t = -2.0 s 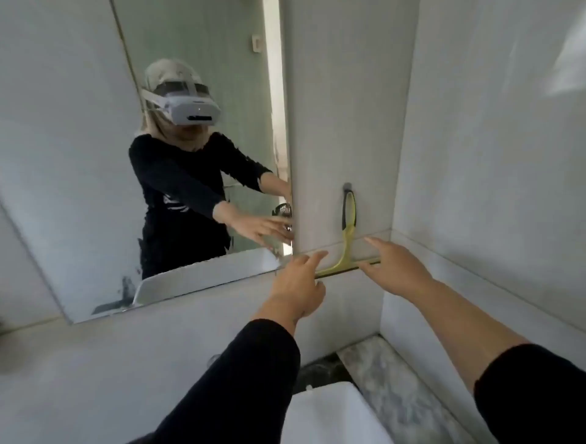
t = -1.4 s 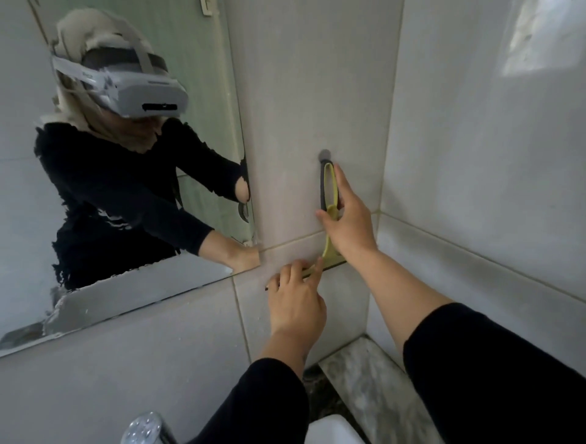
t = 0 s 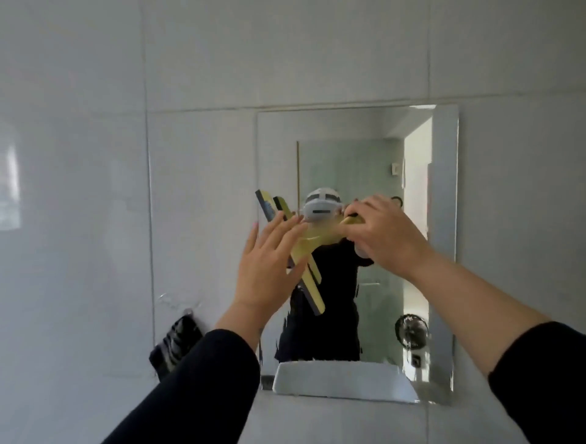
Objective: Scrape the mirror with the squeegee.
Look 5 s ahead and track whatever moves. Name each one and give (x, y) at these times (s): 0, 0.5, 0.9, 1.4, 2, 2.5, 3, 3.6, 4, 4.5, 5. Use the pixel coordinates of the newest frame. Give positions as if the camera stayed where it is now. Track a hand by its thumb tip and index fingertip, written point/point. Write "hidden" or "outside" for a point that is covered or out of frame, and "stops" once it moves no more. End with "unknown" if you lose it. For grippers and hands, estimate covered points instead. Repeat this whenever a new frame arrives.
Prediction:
yellow squeegee: (316, 238) (279, 127) (284, 119) (335, 120) (418, 135) (401, 168) (312, 177) (359, 195) (416, 209) (402, 241) (333, 240)
left hand: (306, 255)/(305, 226) (300, 245)/(282, 211) (306, 252)/(282, 211) (306, 252)/(281, 211) (307, 255)/(283, 213) (308, 258)/(286, 216) (293, 261)/(263, 225) (314, 267)/(287, 229) (321, 278)/(294, 236) (317, 278)/(294, 238) (271, 276)/(249, 239)
right hand: (357, 242)/(334, 230) (304, 128)/(279, 107) (308, 118)/(282, 102) (365, 126)/(338, 105) (429, 166)/(427, 131) (381, 188)/(405, 164) (298, 204)/(315, 174) (387, 222)/(363, 188) (425, 245)/(420, 208) (377, 257)/(406, 237) (316, 265)/(336, 237)

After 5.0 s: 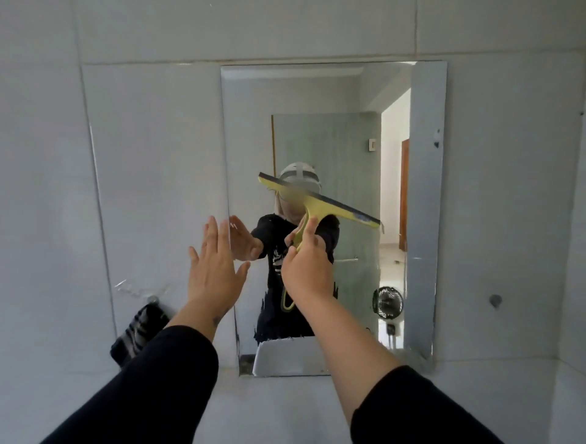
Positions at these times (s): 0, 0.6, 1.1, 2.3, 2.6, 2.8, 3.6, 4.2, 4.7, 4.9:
yellow squeegee: (313, 215) (293, 226) (364, 234) (339, 295) (305, 297) (297, 300) (366, 312) (400, 349) (340, 358) (301, 358)
left hand: (246, 258)/(218, 217) (256, 258)/(229, 224) (301, 270)/(289, 225) (263, 280)/(259, 237) (243, 283)/(232, 249) (245, 282)/(234, 250) (293, 299)/(284, 258) (291, 301)/(287, 260) (278, 299)/(271, 262) (262, 303)/(252, 265)
right hand: (295, 243)/(316, 211) (317, 268)/(294, 224) (401, 273)/(370, 228) (313, 322)/(340, 291) (286, 332)/(308, 298) (283, 340)/(296, 300) (400, 360)/(372, 310) (381, 390)/(400, 349) (322, 401)/(344, 358) (294, 401)/(306, 355)

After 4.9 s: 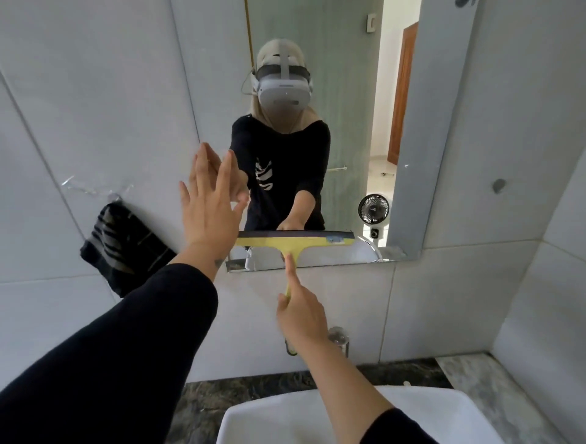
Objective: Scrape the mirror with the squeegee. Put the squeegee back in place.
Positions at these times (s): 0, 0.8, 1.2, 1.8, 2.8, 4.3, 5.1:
yellow squeegee: (290, 250) (318, 251) (380, 250) (395, 287) (505, 299) (488, 246) (496, 250)
left hand: (243, 197)/(227, 151) (267, 228)/(249, 179) (300, 232)/(290, 181) (295, 235)/(294, 185) (415, 237)/(401, 219) (445, 296)/(431, 263) (206, 254)/(207, 234)
right hand: (284, 289)/(295, 247) (356, 283)/(323, 245) (404, 295)/(383, 248) (402, 326)/(394, 281) (533, 277)/(547, 204) (486, 217)/(508, 188) (246, 222)/(248, 206)

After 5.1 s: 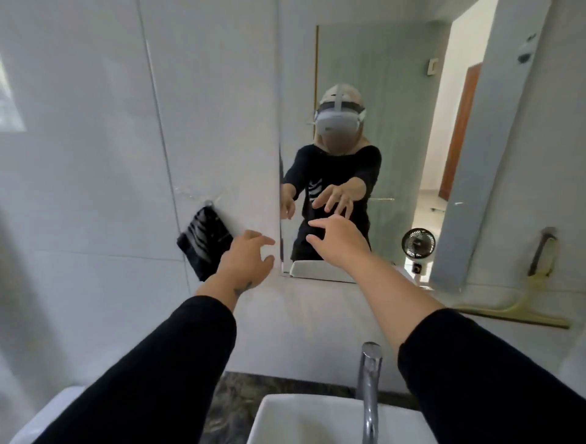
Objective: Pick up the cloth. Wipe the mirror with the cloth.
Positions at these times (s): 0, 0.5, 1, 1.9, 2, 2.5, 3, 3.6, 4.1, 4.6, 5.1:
black checked cloth: (205, 241) (214, 248) (217, 247) (322, 245) (331, 236) (359, 151) (342, 34) outside outside (487, 22) (346, 12)
left hand: (272, 255)/(273, 240) (203, 245)/(193, 219) (187, 237)/(199, 202) (314, 205)/(324, 195) (326, 197)/(336, 189) (361, 110)/(370, 92) (303, 94)/(283, 65) (312, 112)/(275, 74) (322, 124)/(270, 72) stops
right hand: (307, 234)/(309, 221) (214, 229)/(213, 208) (219, 214)/(212, 201) (323, 190)/(318, 170) (347, 185)/(346, 160) (380, 118)/(397, 81) (314, 6)/outside outside outside outside outside

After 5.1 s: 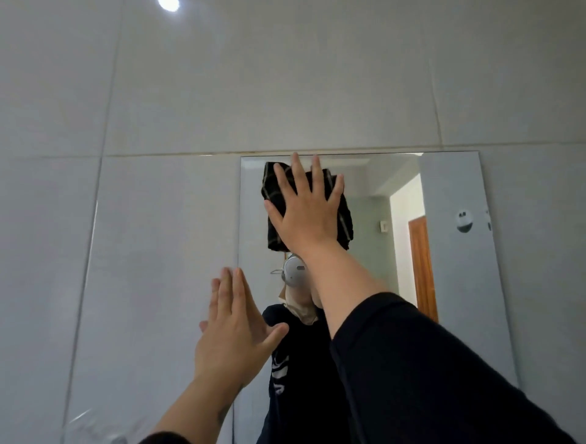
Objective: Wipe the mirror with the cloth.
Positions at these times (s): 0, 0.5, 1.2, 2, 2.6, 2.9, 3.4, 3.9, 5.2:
black checked cloth: (306, 209) (324, 260) (476, 300) (294, 306) (366, 357) (447, 363) (485, 430) (311, 404) outside
left hand: (289, 319)/(230, 265) (291, 344)/(231, 292) (293, 361)/(237, 300) (249, 371)/(209, 324) (271, 417)/(228, 352) (283, 420)/(232, 352) (290, 426)/(233, 355) (238, 392)/(233, 352) outside/(229, 434)
right hand: (267, 198)/(279, 163) (288, 265)/(287, 226) (446, 273)/(464, 241) (254, 308)/(261, 265) (320, 362)/(321, 315) (408, 347)/(418, 306) (452, 398)/(474, 362) (275, 408)/(283, 359) outside

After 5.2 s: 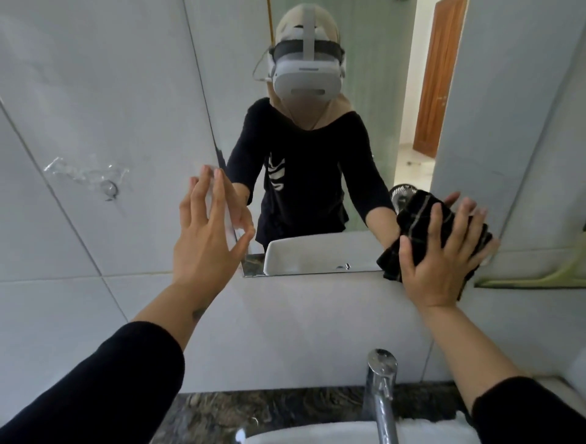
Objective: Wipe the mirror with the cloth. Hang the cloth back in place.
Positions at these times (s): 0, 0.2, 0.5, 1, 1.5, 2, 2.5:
black checked cloth: (432, 243) (372, 234) (281, 240) (171, 258) (79, 240) (125, 217) (126, 243)
left hand: (252, 228)/(216, 169) (248, 224)/(216, 168) (212, 234)/(200, 194) (117, 225)/(128, 213) (28, 209)/(27, 186) (54, 198)/(79, 170) (108, 255)/(108, 215)
right hand: (409, 228)/(440, 199) (334, 226)/(354, 187) (248, 247)/(242, 210) (148, 237)/(125, 193) (65, 197)/(60, 147) (123, 196)/(103, 164) (131, 253)/(127, 219)

